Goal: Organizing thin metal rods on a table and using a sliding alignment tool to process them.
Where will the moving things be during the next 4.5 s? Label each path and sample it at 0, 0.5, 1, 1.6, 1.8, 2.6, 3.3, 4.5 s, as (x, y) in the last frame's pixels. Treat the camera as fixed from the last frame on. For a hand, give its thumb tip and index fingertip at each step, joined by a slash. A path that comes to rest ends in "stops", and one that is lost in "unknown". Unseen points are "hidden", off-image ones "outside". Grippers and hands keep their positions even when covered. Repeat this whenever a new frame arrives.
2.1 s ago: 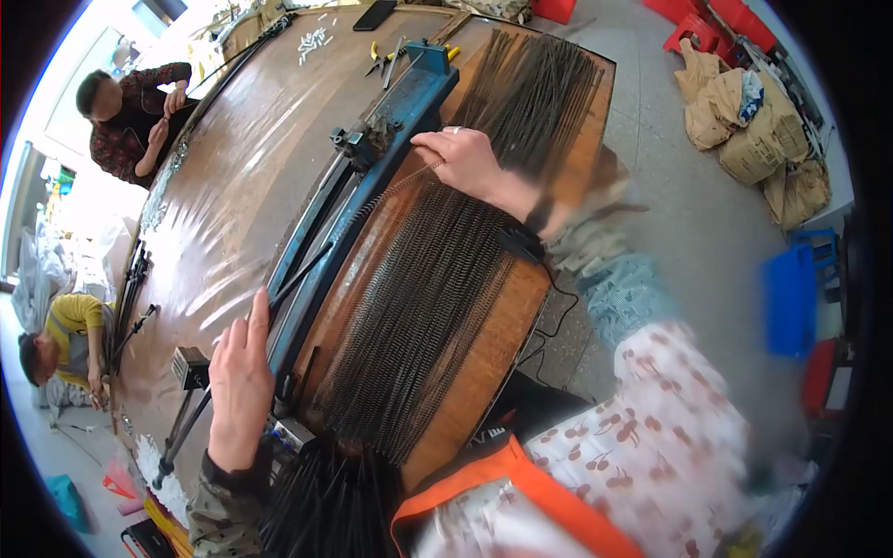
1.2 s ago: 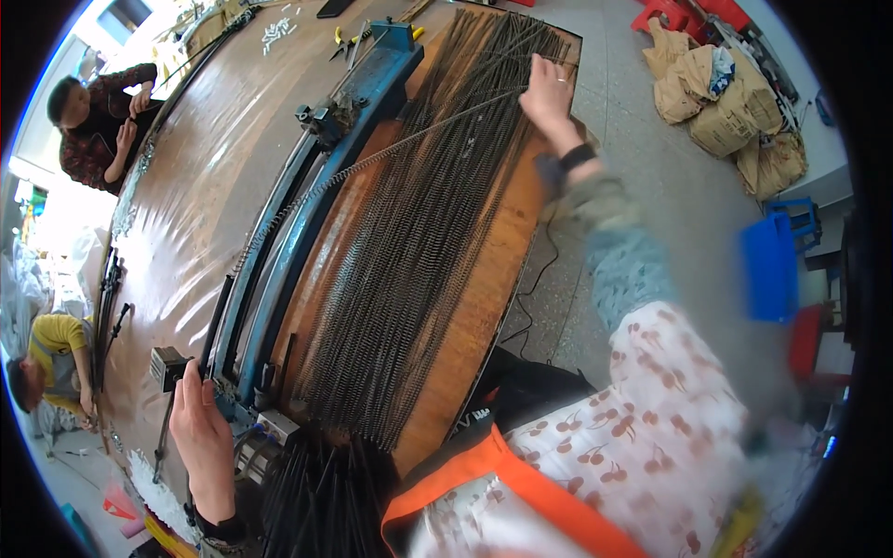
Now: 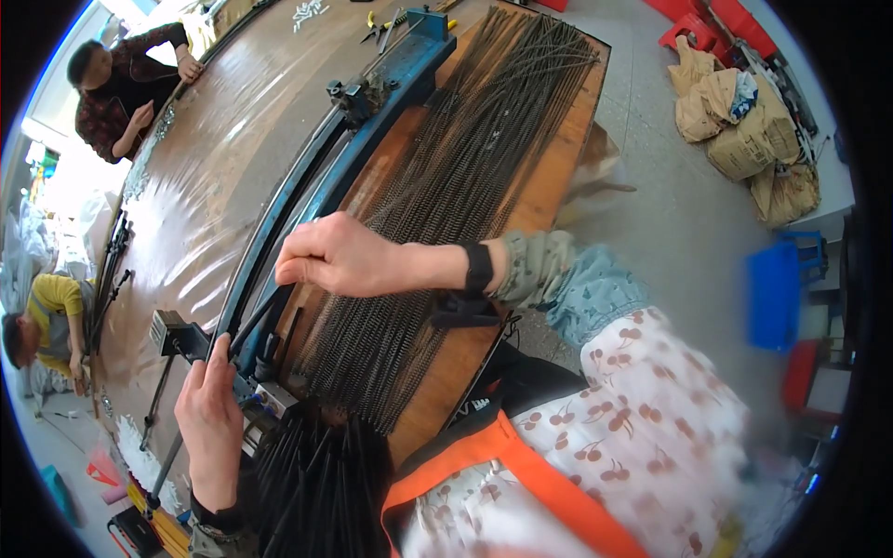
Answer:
black tube with end fitting: (209, 374) (140, 428) (172, 512) (190, 515) (189, 463) (206, 416) (209, 420) hidden
long thin coil spring: (366, 209) (289, 225) (165, 308) (196, 334) (252, 256) (244, 277) hidden hidden
left hand: (220, 376)/(223, 336) (144, 439)/(133, 426) (173, 517)/(156, 506) (185, 505)/(169, 494) (192, 462)/(183, 446) (213, 388)/(211, 394) (208, 396)/(210, 404) (309, 497)/(306, 490)
right hand: (281, 287)/(287, 278) (316, 219)/(295, 209) (193, 383)/(187, 380) (213, 306)/(209, 309) (306, 153)/(300, 152) (330, 157)/(301, 156) (305, 340)/(288, 337) (345, 407)/(345, 397)

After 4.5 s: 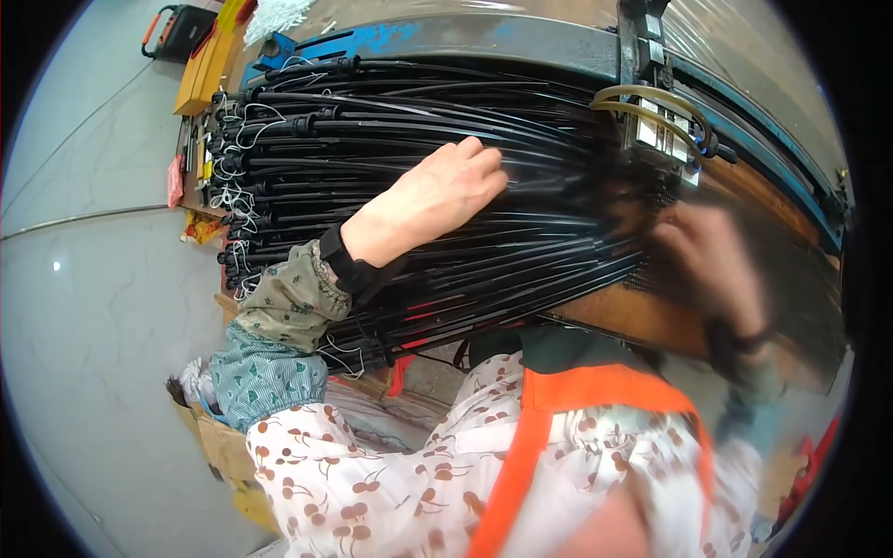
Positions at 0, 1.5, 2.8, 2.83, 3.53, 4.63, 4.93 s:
black tube with end fitting: (426, 179) (635, 30) outside outside outside (333, 28) (508, 15)
long thin coil spring: hidden (814, 248) (783, 205) (781, 181) (786, 155) (719, 50) (765, 128)
left hand: (481, 195)/(493, 189) (707, 73)/(730, 75) outside outside outside (377, 7)/outside (601, 28)/(583, 23)
right hand: (661, 233)/(664, 229) (787, 187)/(800, 171) (777, 192)/(768, 171) (778, 192)/(774, 174) (778, 179)/(793, 162) (765, 114)/(763, 104) (825, 185)/(825, 182)

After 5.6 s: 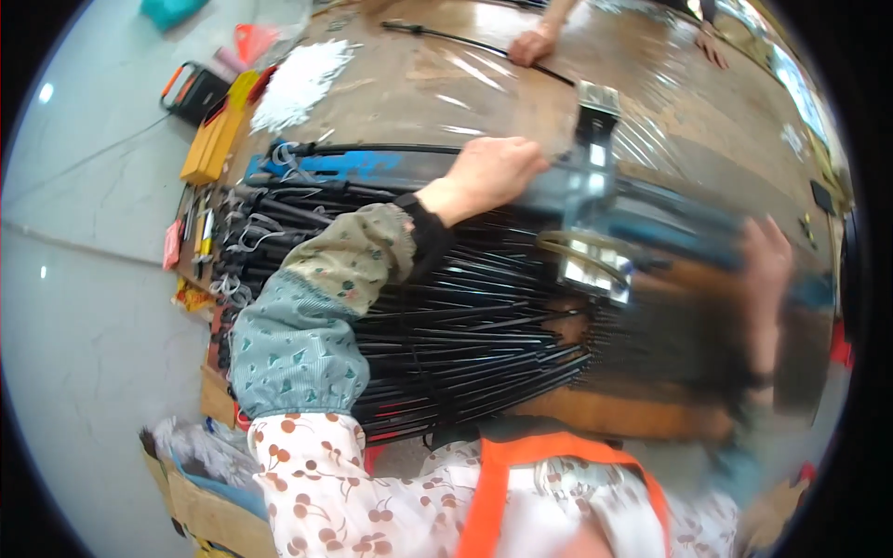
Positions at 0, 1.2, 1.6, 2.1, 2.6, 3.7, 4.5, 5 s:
black tube with end fitting: (453, 151) (436, 111) (443, 97) (443, 97) (443, 97) (443, 97) hidden hidden
black tube with end fitting: hidden hidden (429, 255) (449, 266) (553, 298) (664, 187) (564, 170) (425, 101)
long thin coil spring: hidden hidden hidden hidden (728, 368) (762, 312) (761, 293) (713, 215)
left hand: (539, 165)/(524, 162) (457, 120)/(460, 115) (474, 272)/(473, 262) (494, 292)/(520, 275) (556, 315)/(596, 300) (667, 205)/(691, 201) (606, 212)/(657, 212) (507, 118)/(532, 106)
right hand: (750, 244)/(751, 230) (695, 290)/(695, 286) (623, 321)/(622, 310) (602, 318)/(602, 312) (636, 335)/(651, 309) (747, 286)/(753, 288) (714, 282)/(714, 273) (731, 260)/(739, 240)

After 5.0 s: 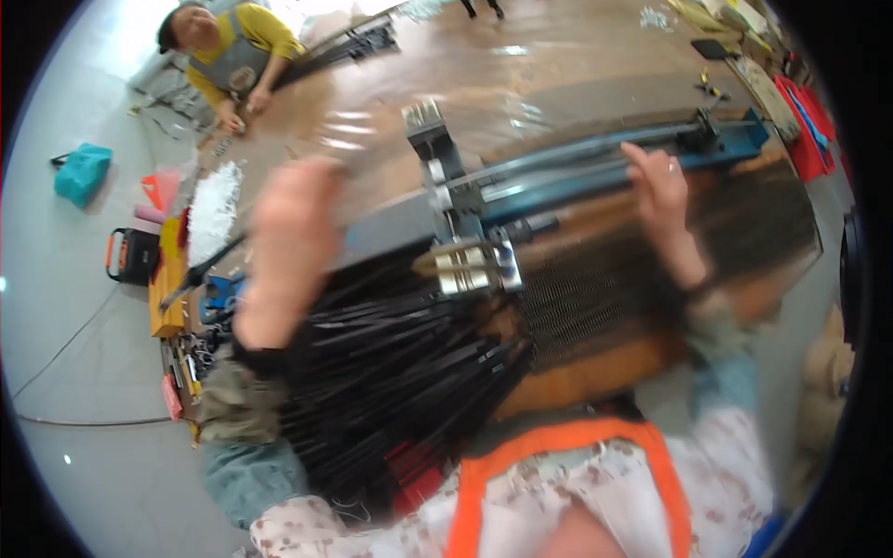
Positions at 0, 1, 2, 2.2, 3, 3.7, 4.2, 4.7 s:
black tube with end fitting: (272, 216) (245, 267) (348, 226) (357, 224) (362, 194) hidden hidden hidden
long thin coil spring: (586, 146) (500, 124) (554, 155) (535, 168) hidden hidden hidden hidden
black tube with end fitting: hidden hidden hidden hidden hidden (364, 338) (397, 345) (452, 252)
long thin coil spring: hidden hidden hidden hidden hidden hidden (644, 269) (707, 234)
left hand: (338, 191)/(348, 172) (265, 256)/(262, 240) (422, 198)/(409, 204) (410, 200)/(399, 208) (401, 188)/(394, 186) (398, 333)/(408, 315) (403, 354)/(417, 329) (430, 270)/(453, 249)
right hand: (630, 174)/(623, 151) (554, 141)/(551, 139) (659, 159)/(645, 137) (615, 201)/(606, 184) (567, 288)/(562, 251) (549, 313)/(554, 299) (531, 313)/(540, 301) (615, 249)/(625, 211)

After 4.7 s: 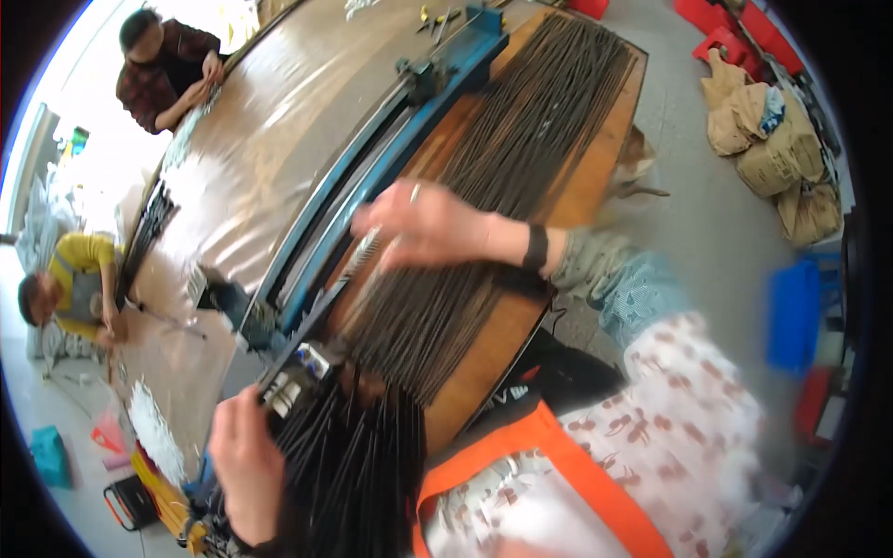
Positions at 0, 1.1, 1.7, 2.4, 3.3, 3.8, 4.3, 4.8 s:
black tube with end fitting: (258, 391) (225, 313) (230, 387) (167, 510) (197, 419) (205, 417) (212, 384) (193, 384)
long thin coil spring: (460, 174) (424, 169) (392, 214) (176, 252) (332, 178) (280, 241) hidden hidden
left hand: (257, 414)/(255, 389) (234, 316)/(237, 276) (230, 395)/(225, 369) (172, 502)/(161, 495) (228, 353)/(225, 360) (239, 347)/(236, 354) (232, 351)/(232, 358) (214, 356)/(210, 357)
right hand: (383, 272)/(358, 238) (392, 211)/(377, 169) (330, 268)/(306, 252) (213, 338)/(211, 329) (387, 99)/(384, 97) (378, 145)/(347, 142) (352, 273)/(329, 264) (370, 247)/(364, 246)

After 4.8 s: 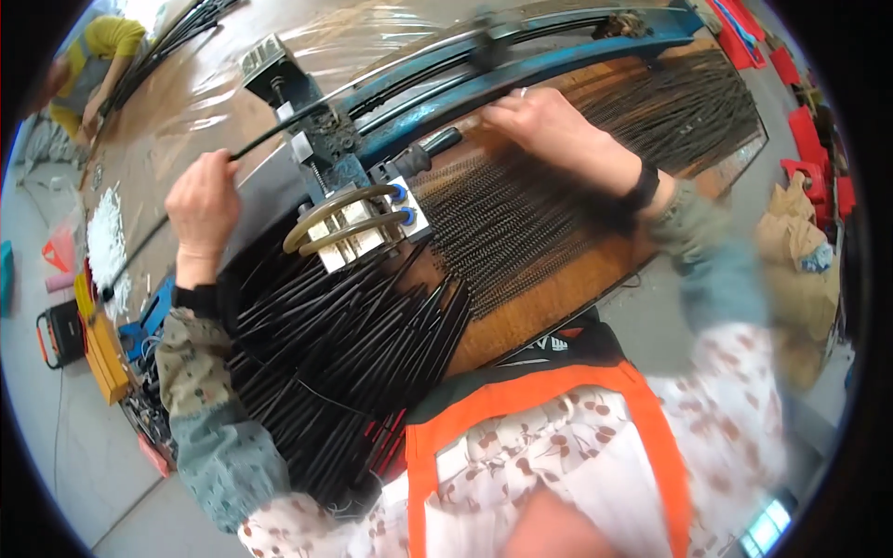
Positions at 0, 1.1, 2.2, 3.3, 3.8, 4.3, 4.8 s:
black tube with end fitting: (195, 188) (182, 215) hidden hidden hidden hidden hidden
black tube with end fitting: hidden (329, 338) (325, 92) (75, 271) (114, 321) (176, 240) (202, 221)
long thin coil spring: hidden (584, 184) (631, 87) outside (241, 109) (469, 41) (484, 38)
left hand: (235, 163)/(229, 162) (364, 323)/(366, 296) (325, 110)/(377, 60) (79, 267)/(67, 242) (119, 317)/(106, 301) (228, 191)/(223, 187) (276, 153)/(268, 162)
right hand: (492, 125)/(486, 120) (461, 257)/(425, 240) (542, 71)/(540, 53) (343, 96)/(336, 85) (264, 167)/(267, 156) (579, 5)/outside (577, 11)/(577, 5)

